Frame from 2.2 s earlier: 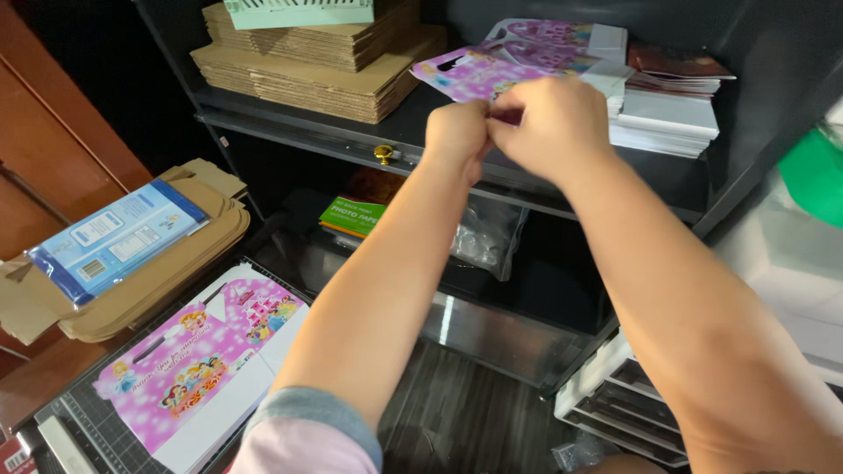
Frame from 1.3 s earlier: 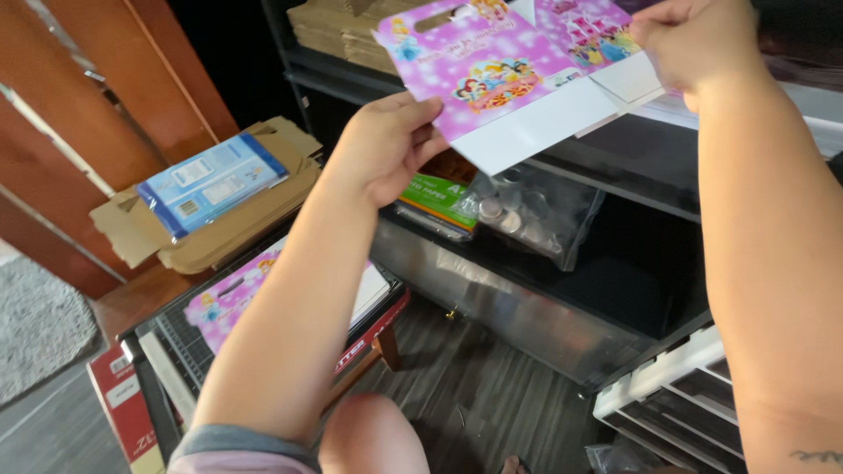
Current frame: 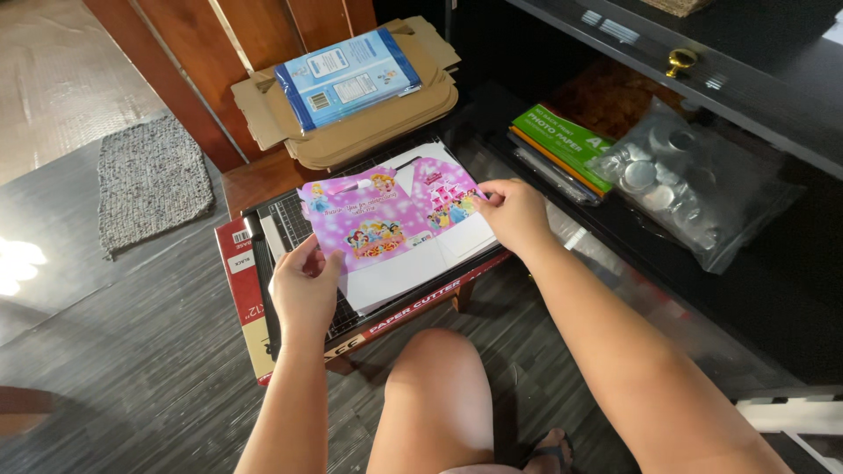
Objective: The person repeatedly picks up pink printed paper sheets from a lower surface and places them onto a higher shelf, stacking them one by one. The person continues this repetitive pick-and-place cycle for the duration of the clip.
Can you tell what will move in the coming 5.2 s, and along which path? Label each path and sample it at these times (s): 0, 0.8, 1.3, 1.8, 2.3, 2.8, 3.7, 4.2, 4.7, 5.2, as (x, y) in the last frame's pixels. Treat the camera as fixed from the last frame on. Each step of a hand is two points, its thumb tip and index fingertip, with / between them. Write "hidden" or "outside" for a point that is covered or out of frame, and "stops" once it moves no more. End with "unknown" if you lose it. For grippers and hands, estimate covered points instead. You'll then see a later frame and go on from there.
pink princess-print box sheet: (400, 225) (393, 226) (397, 222) (401, 219) (415, 218) (424, 218) (424, 218) (424, 218) (424, 218) hidden
pink princess-print box sheet: hidden hidden hidden hidden outside outside outside outside (741, 44) (427, 204)
left hand: (339, 255)/(313, 240) (349, 266)/(321, 251) (352, 265)/(324, 250) (353, 264)/(326, 250) (361, 253)/(327, 232) (762, 62)/(763, 58) outside outside (590, 95)/(592, 80) (349, 229)/(324, 206)
right hand: (472, 204)/(480, 191) (477, 213)/(481, 193) (465, 217)/(484, 191) (464, 221)/(489, 190) (479, 214)/(500, 181) outside outside outside outside (509, 172)/(515, 152)

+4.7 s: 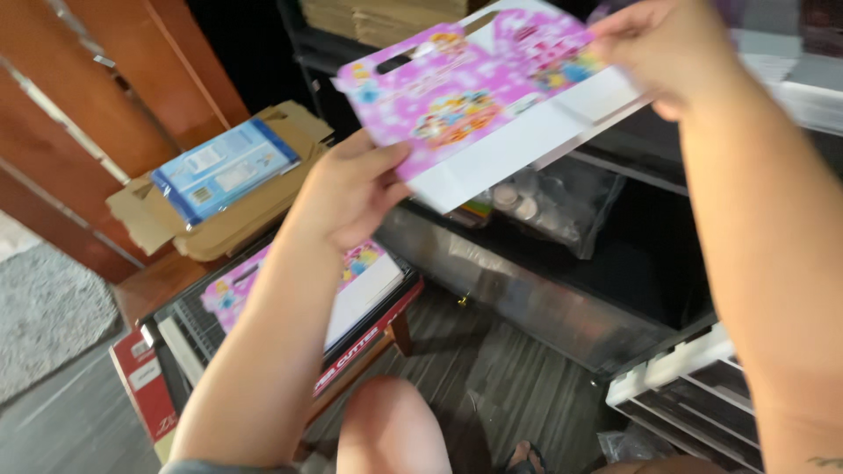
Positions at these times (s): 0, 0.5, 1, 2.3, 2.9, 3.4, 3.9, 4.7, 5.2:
pink princess-print box sheet: (490, 100) (307, 266) (292, 296) (294, 291) (308, 283) (315, 277) stops
pink princess-print box sheet: hidden hidden hidden hidden (682, 21) (682, 21) (682, 21) (665, 40) (641, 59)
left hand: (407, 151)/(409, 138) (239, 307)/(213, 292) (235, 340)/(206, 333) (246, 341)/(228, 341) (241, 330)/(232, 338) (468, 136)/(469, 149) (642, 78)/(639, 94) (633, 66)/(631, 77) (579, 77)/(578, 84)
right hand: (590, 47)/(588, 40) (387, 219)/(389, 200) (362, 250)/(361, 237) (368, 254)/(366, 233) (374, 246)/(372, 227) (675, 40)/(663, 37) (722, 60)/(718, 49) outside (729, 34)/(748, 42)

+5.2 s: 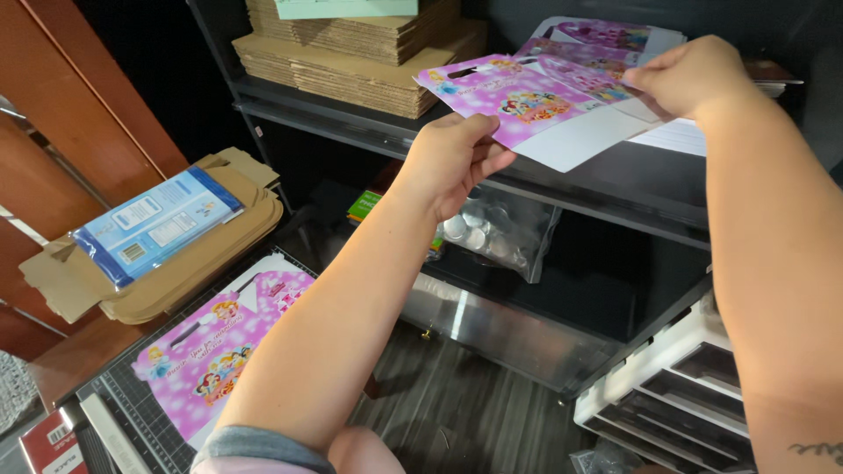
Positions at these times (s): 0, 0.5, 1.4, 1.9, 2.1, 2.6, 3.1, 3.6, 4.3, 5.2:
pink princess-print box sheet: (553, 99) (527, 75) (229, 341) (228, 356) (226, 358) (222, 360) (227, 356) stops
pink princess-print box sheet: (599, 39) (599, 39) (599, 39) (599, 39) (599, 39) (599, 39) (599, 39) (599, 39) (599, 39) (541, 90)
left hand: (496, 119)/(497, 124) (453, 107)/(458, 103) (165, 396)/(137, 390) (188, 410)/(151, 404) (195, 413)/(157, 409) (194, 418)/(157, 413) (200, 413)/(163, 408) (179, 412)/(130, 408) (495, 172)/(494, 166) (513, 134)/(522, 103)
right hand: (621, 76)/(638, 82) (620, 47)/(628, 44) (310, 275)/(314, 260) (314, 298)/(319, 281) (316, 304)/(320, 283) (321, 308)/(319, 284) (324, 304)/(322, 280) (324, 291)/(326, 261) (606, 113)/(609, 79) (564, 118)/(569, 104)

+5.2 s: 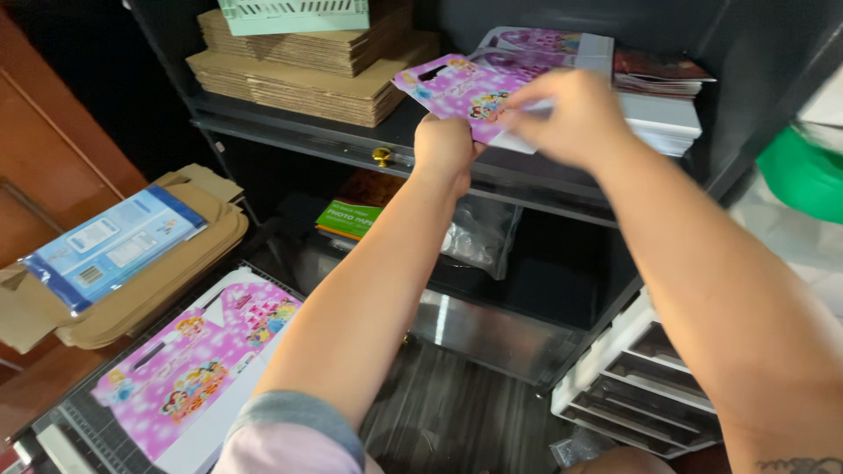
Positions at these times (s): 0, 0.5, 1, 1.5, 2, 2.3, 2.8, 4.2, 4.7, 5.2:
pink princess-print box sheet: (485, 92) (455, 90) (244, 213) (182, 368) (186, 372) (191, 373) (197, 368) (238, 346) stops
pink princess-print box sheet: (547, 47) (547, 47) (547, 47) (547, 47) (547, 47) (547, 47) (547, 47) (547, 47) (547, 47) (514, 86)
left hand: (461, 134)/(469, 105) (394, 129)/(398, 106) (157, 264)/(169, 249) (98, 429)/(66, 424) (134, 434)/(95, 429) (143, 434)/(103, 433) (160, 430)/(118, 429) (325, 175)/(317, 159) (514, 137)/(501, 149) (489, 116)/(492, 129)
right hand: (507, 117)/(511, 104) (558, 54)/(555, 55) (370, 159)/(368, 149) (280, 298)/(282, 285) (287, 309)/(287, 298) (289, 309)/(290, 296) (291, 315)/(293, 298) (539, 95)/(531, 82) (560, 105)/(557, 102) (504, 147)/(511, 147)

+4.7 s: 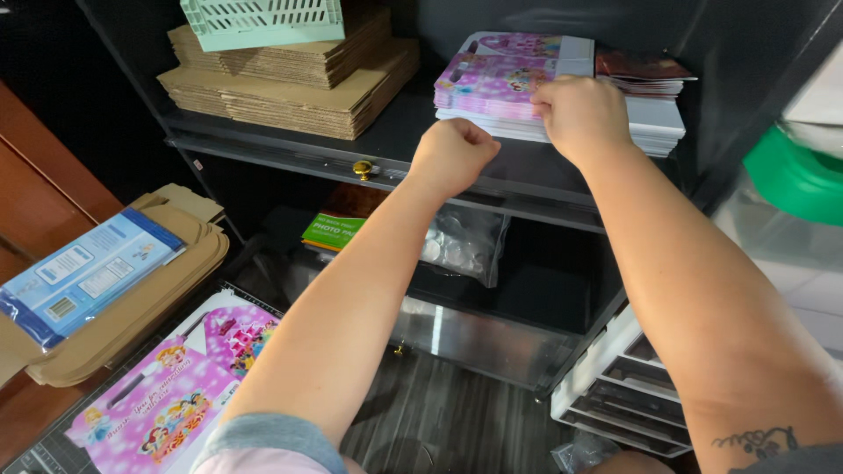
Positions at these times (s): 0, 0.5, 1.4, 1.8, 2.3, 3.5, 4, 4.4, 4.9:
pink princess-print box sheet: (514, 71) (486, 92) (365, 148) (183, 302) (172, 401) (179, 404) (181, 402) (159, 420) (159, 420)
left hand: (495, 142)/(482, 155) (469, 122)/(473, 134) (285, 201)/(288, 185) (86, 387)/(72, 379) outside outside (131, 472)/(106, 472) (169, 344)/(151, 321) (441, 206)/(436, 193)
right hand: (540, 107)/(537, 105) (484, 152)/(492, 152) (454, 102)/(452, 96) (280, 235)/(281, 224) (261, 327)/(265, 315) (271, 332)/(275, 316) (275, 322)/(279, 309) (411, 148)/(402, 148) (537, 110)/(532, 105)

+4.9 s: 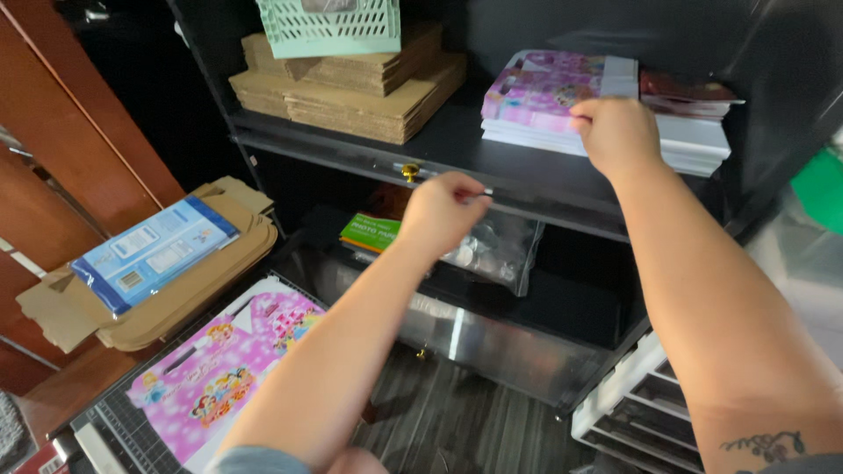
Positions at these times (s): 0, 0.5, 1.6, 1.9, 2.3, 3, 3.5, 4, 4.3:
pink princess-print box sheet: (560, 84) (539, 107) (442, 149) (323, 217) (228, 355) (228, 372) (228, 374) (238, 368) (237, 368)
left hand: (483, 203)/(480, 191) (524, 136)/(527, 155) (379, 191)/(386, 174) (239, 262)/(247, 249) (156, 413)/(129, 416) (178, 424)/(137, 425) (189, 426)/(142, 425) (191, 424)/(159, 423) (194, 422)/(162, 419)
right hand: (578, 120)/(574, 115) (545, 143)/(549, 143) (531, 105)/(529, 101) (418, 173)/(419, 165) (311, 290)/(310, 279) (306, 317)/(307, 305) (310, 320)/(311, 302) (315, 319)/(315, 301) (318, 319)/(318, 301)

